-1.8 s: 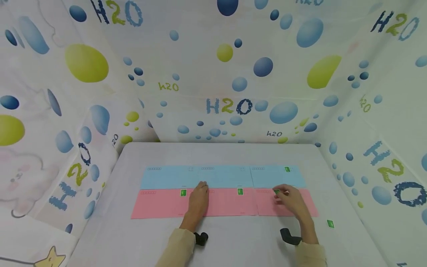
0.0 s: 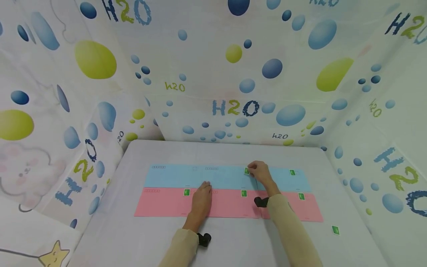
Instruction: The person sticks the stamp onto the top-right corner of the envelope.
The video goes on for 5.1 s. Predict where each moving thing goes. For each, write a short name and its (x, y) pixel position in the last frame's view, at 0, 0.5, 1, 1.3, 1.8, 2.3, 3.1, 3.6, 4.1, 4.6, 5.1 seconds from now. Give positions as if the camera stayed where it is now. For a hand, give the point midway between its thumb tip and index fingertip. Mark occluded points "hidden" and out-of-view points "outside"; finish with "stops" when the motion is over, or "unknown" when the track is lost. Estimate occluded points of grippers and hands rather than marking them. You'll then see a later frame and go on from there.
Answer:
left hand: (207, 188) (207, 188) (206, 188) (206, 188) (206, 188) (206, 188) (205, 188) (193, 191) (181, 194) (169, 194) (149, 188)
right hand: (243, 168) (240, 169) (238, 168) (238, 167) (238, 168) (242, 167) (278, 184) (309, 204) (333, 226) (334, 230) (333, 231)

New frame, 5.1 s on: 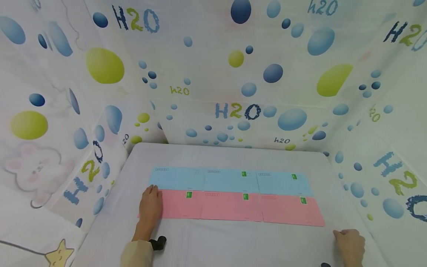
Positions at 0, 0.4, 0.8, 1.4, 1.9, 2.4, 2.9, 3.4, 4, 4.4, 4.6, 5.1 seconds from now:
green postage stamp: hidden hidden (338, 235) (313, 211) (291, 197) (275, 187) (255, 175) (231, 168) (210, 170) (199, 172) (196, 172) (193, 172)
right hand: (336, 236) (337, 235) (340, 234) (313, 209) (289, 195) (271, 185) (249, 173) (226, 167) (206, 167) (196, 170) (193, 170) (190, 171)

